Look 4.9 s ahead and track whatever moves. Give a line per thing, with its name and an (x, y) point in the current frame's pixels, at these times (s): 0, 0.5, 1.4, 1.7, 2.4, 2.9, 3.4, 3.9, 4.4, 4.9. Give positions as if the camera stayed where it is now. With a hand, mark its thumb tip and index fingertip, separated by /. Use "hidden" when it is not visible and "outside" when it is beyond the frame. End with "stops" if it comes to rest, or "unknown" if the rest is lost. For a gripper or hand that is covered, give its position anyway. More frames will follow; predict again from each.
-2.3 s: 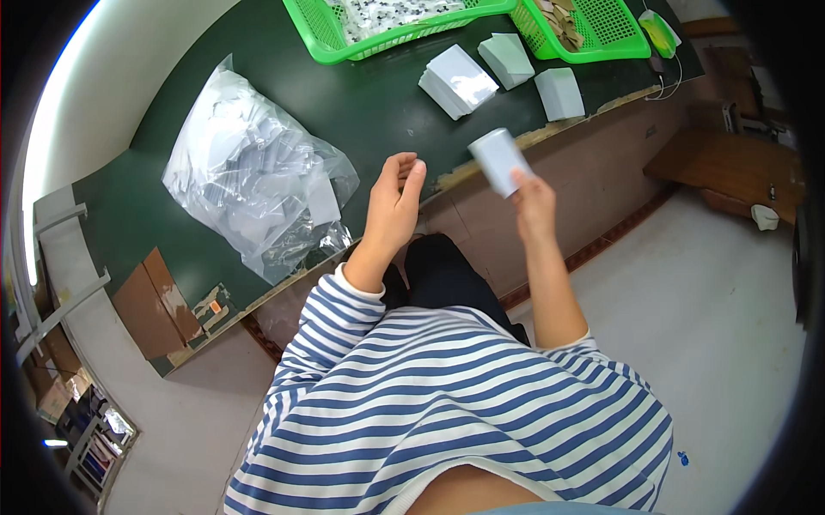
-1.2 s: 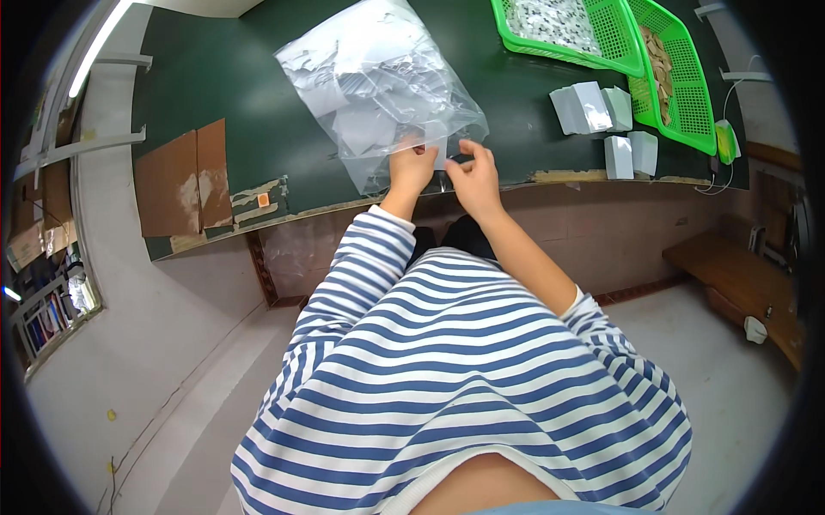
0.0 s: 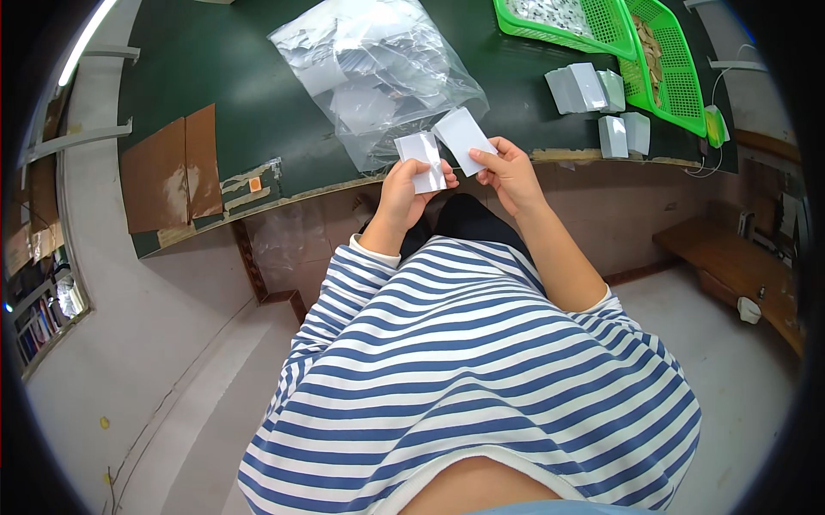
stack of white cards: (420, 161) (444, 161) (403, 151) (405, 149) (433, 126) (463, 148) (501, 153) (513, 147) (503, 131) (508, 128)
clear plastic bag of white cards: (378, 77) (378, 77) (371, 65) (378, 61) (375, 71) stops
left hand: (423, 164)/(439, 153) (434, 144)/(459, 149) (395, 130)/(409, 136) (405, 127)/(414, 133) (408, 139)/(409, 134) (479, 175)/(462, 144) (494, 155)/(505, 136) (501, 136)/(508, 121) (514, 130)/(508, 114) (518, 125)/(508, 106)
right hand: (472, 150)/(476, 149) (463, 174)/(470, 170) (435, 65)/(430, 71) (442, 57)/(441, 63) (448, 113)/(451, 120) (487, 145)/(477, 141) (510, 173)/(508, 169) (544, 147)/(545, 160) (525, 175)/(542, 172) (558, 226)/(563, 229)

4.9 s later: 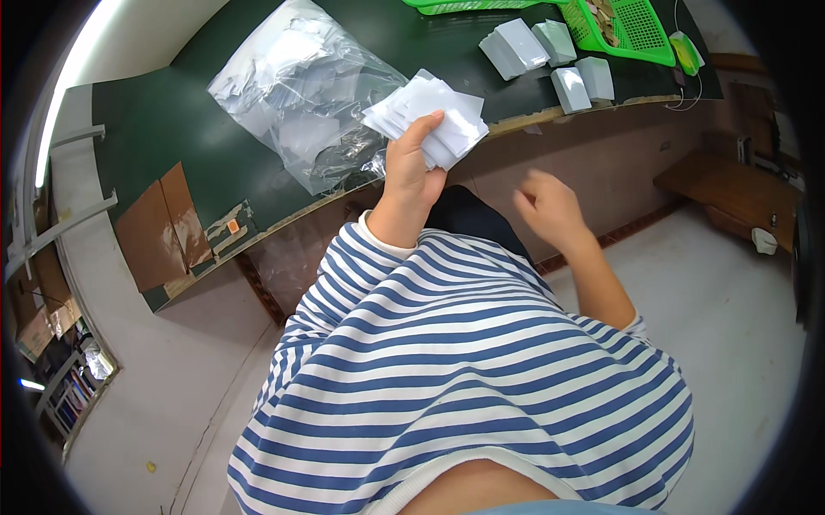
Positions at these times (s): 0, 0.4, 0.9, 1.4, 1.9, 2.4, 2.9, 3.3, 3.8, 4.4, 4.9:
stack of white cards: (427, 120) (442, 125) (421, 127) (419, 132) (413, 130) (447, 161) (486, 114) (472, 101) (467, 114) (460, 104) (453, 108)
left hand: (440, 111)/(430, 94) (447, 111)/(451, 100) (437, 122)/(441, 112) (431, 115)/(436, 108) (418, 117)/(425, 109) (442, 167)/(469, 141) (469, 133)/(467, 101) (470, 111)/(457, 80) (463, 99)/(456, 98) (454, 95)/(448, 85) (459, 113)/(439, 90)
right hand: (523, 201)/(530, 202) (495, 171)/(491, 154) (470, 192)/(462, 178) (460, 191)/(453, 179) (466, 162)/(468, 152) (455, 147)/(444, 99) (492, 135)/(496, 102) (474, 119)/(487, 77) (475, 97)/(480, 101) (470, 90)/(470, 97) (474, 84)/(471, 89)

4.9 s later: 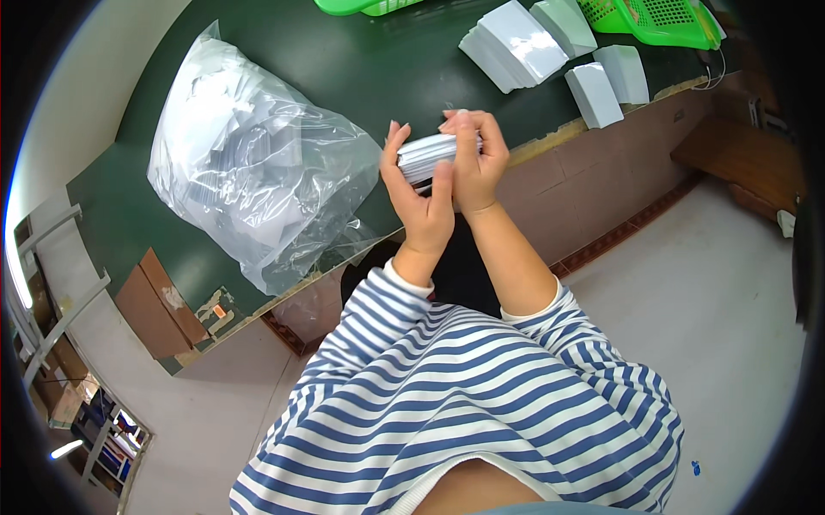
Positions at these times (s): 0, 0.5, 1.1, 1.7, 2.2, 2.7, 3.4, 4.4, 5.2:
stack of white cards: (432, 156) (441, 138) (436, 148) (442, 144) (446, 149) (446, 141) (446, 153) (538, 125) (542, 137)
left hand: (442, 162)/(408, 132) (423, 131)/(409, 116) (416, 123)/(427, 120) (402, 126)/(414, 110) (409, 125)/(419, 114) (409, 122)/(417, 110) (420, 125)/(428, 119) (382, 277)/(376, 259) (312, 269)/(255, 226)
right hand: (457, 113)/(454, 120) (454, 122)/(467, 88) (433, 212)/(441, 124) (459, 158)/(473, 93) (474, 157)/(481, 147) (471, 142)/(485, 109) (455, 168)/(443, 129) (526, 139)/(531, 129) (286, 134)/(295, 135)

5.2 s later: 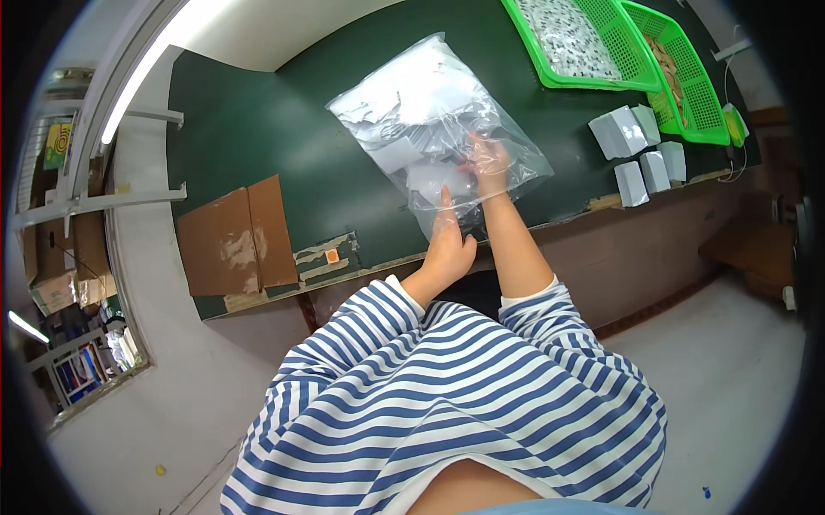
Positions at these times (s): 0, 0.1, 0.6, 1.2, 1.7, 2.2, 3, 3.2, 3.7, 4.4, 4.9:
stack of white cards: hidden hidden hidden hidden hidden hidden (454, 238) (458, 242) (461, 246) (463, 230) (502, 228)
left hand: (468, 234)/(439, 184) (471, 234)/(444, 184) (465, 226)/(438, 188) (440, 203)/(409, 177) (454, 221)/(453, 184) (450, 202)/(444, 191) (457, 241)/(457, 227) (461, 249)/(462, 233) (465, 260)/(474, 238) (475, 242)/(488, 231) (488, 257)/(479, 202)
right hand: (471, 136)/(471, 140) (465, 131)/(471, 134) (421, 151)/(448, 129) (438, 191)/(446, 167) (471, 200)/(466, 186) (462, 183)/(466, 164) (497, 192)/(505, 186) (489, 189)/(508, 179) (473, 175)/(484, 167) (529, 248)/(525, 223) (514, 229)/(499, 215)

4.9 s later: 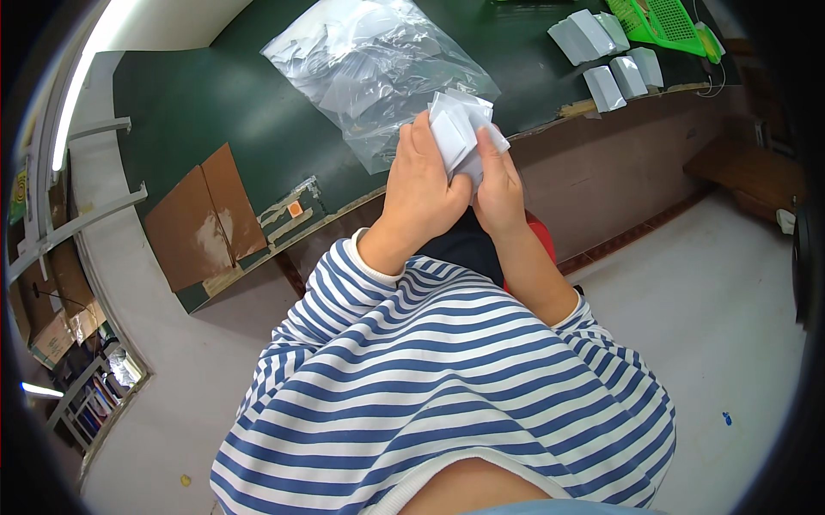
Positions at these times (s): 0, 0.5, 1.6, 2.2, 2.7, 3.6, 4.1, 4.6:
stack of white cards: (464, 134) (471, 139) (449, 148) (424, 195) (399, 216) (379, 192) (391, 218) (422, 212)
left hand: (454, 168)/(433, 111) (481, 171)/(432, 111) (428, 150)/(444, 159) (439, 195)/(452, 191) (412, 225)/(427, 209) (395, 183)/(407, 170) (406, 217)/(418, 209) (415, 198)/(444, 194)
right hand: (478, 132)/(458, 121) (487, 129)/(463, 111) (452, 130)/(442, 121) (408, 178)/(414, 139) (411, 134)/(405, 126) (426, 132)/(422, 118) (380, 93)/(399, 81) (428, 211)/(425, 194)

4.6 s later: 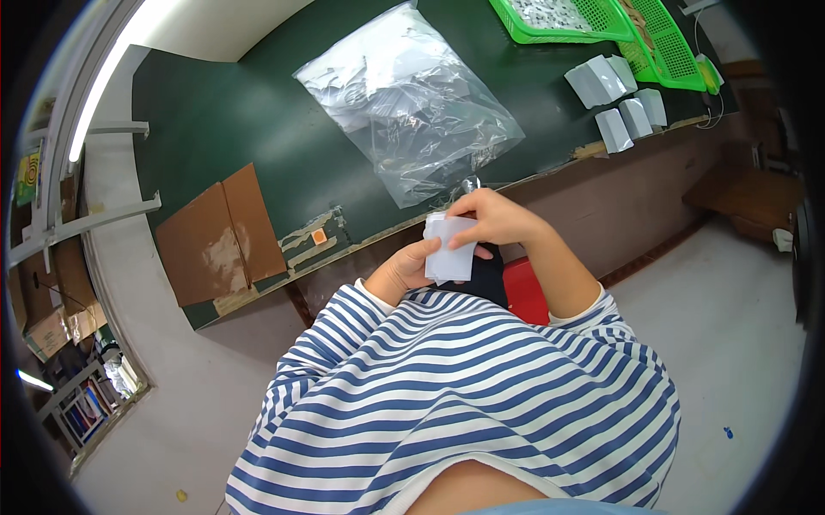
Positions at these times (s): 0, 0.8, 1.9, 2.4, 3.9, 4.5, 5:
stack of white cards: (450, 247) (421, 249) (419, 220) (450, 218) (549, 121) (540, 119) (547, 127)
left hand: (445, 233)/(471, 230) (439, 255)/(446, 241) (432, 206)/(436, 208) (444, 209)/(457, 198) (548, 141)/(531, 96) (537, 103)/(526, 97) (527, 103)/(528, 99)
right hand: (456, 246)/(453, 230) (432, 105)/(435, 108) (478, 181)/(473, 174) (471, 220)/(460, 191) (553, 129)/(552, 101) (550, 101)/(549, 91) (550, 139)/(564, 95)

